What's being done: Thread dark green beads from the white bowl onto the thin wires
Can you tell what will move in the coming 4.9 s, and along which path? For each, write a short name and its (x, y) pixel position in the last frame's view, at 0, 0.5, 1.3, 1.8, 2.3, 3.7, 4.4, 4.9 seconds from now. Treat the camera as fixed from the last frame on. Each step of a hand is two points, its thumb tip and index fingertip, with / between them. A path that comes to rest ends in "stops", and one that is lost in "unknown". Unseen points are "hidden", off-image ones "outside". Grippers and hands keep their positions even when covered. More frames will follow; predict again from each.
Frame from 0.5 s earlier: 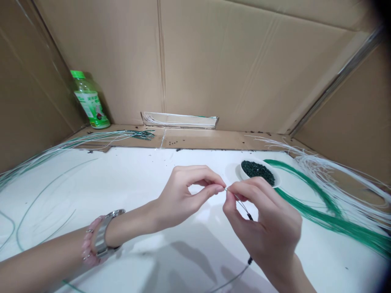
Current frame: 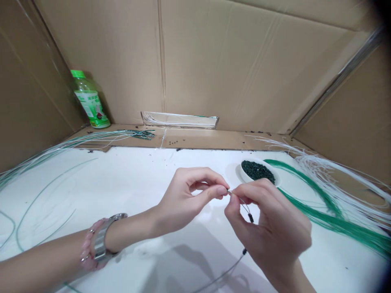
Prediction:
thin wire strung with dark green beads: (245, 251) (247, 256) (247, 257) (245, 259) (239, 250) (235, 241) stops
small dark green bead: (228, 191) (228, 191) (228, 192) (227, 193) (232, 202) (227, 190) (227, 188) (223, 183)
left hand: (228, 189)/(230, 194) (228, 190)/(231, 196) (225, 190)/(230, 195) (224, 190)/(230, 197) (236, 198)/(239, 206) (230, 194)/(229, 192) (225, 190)/(229, 194) (222, 184)/(224, 189)
right hand: (237, 192)/(233, 204) (236, 190)/(231, 202) (236, 191)/(231, 203) (234, 191)/(230, 205) (238, 206)/(239, 213) (232, 199)/(231, 202) (231, 197)/(232, 203) (231, 198)/(232, 191)

